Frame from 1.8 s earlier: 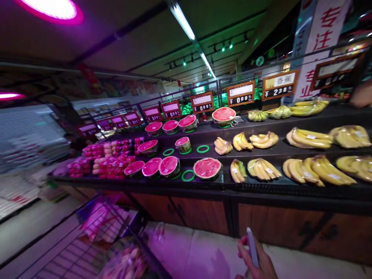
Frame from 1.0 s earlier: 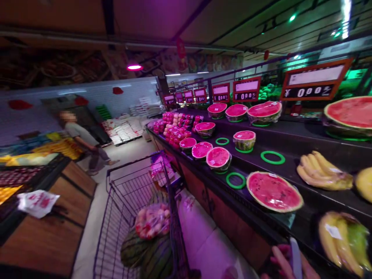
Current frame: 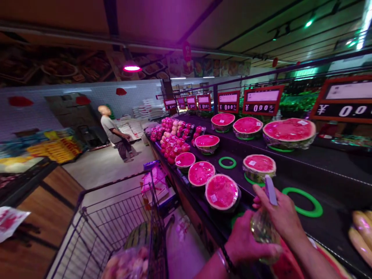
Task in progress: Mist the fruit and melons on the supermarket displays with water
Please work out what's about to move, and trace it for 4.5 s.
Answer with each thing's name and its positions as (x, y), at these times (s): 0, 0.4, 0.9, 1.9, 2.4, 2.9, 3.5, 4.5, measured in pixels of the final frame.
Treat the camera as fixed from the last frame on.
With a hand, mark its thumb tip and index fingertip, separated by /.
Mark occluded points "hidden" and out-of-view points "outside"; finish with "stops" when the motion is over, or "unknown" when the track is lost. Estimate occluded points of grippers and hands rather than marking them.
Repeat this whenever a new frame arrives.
clear spray bottle with grey trigger head: (266, 223) (315, 243) (340, 255) outside outside hidden outside (297, 157)
left hand: (286, 258)/(266, 222) outside/(309, 247) outside/(345, 248) unknown
right hand: (254, 186)/(257, 194) (304, 194)/(303, 200) (326, 199)/(324, 207) outside unknown

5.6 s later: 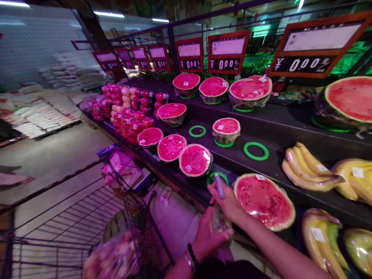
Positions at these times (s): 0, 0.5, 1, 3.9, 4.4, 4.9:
clear spray bottle with grey trigger head: (220, 209) (277, 240) outside hidden hidden hidden
left hand: (232, 234)/(223, 212) (287, 278)/(276, 238) unknown
right hand: (207, 186)/(211, 191) (271, 204)/(265, 219) outside unknown

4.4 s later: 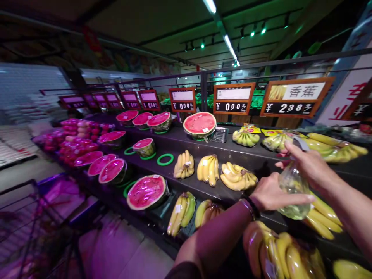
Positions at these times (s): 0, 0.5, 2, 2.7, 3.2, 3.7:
clear spray bottle with grey trigger head: (294, 182) outside outside outside outside outside
right hand: (284, 143)/(283, 153) outside/(359, 181) outside outside outside outside

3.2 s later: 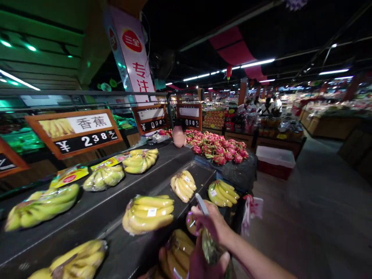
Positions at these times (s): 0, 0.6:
clear spray bottle with grey trigger head: (210, 236) (239, 267)
left hand: (221, 249)/(216, 237) outside/(244, 257)
right hand: (192, 208)/(197, 216) (221, 225)/(223, 239)

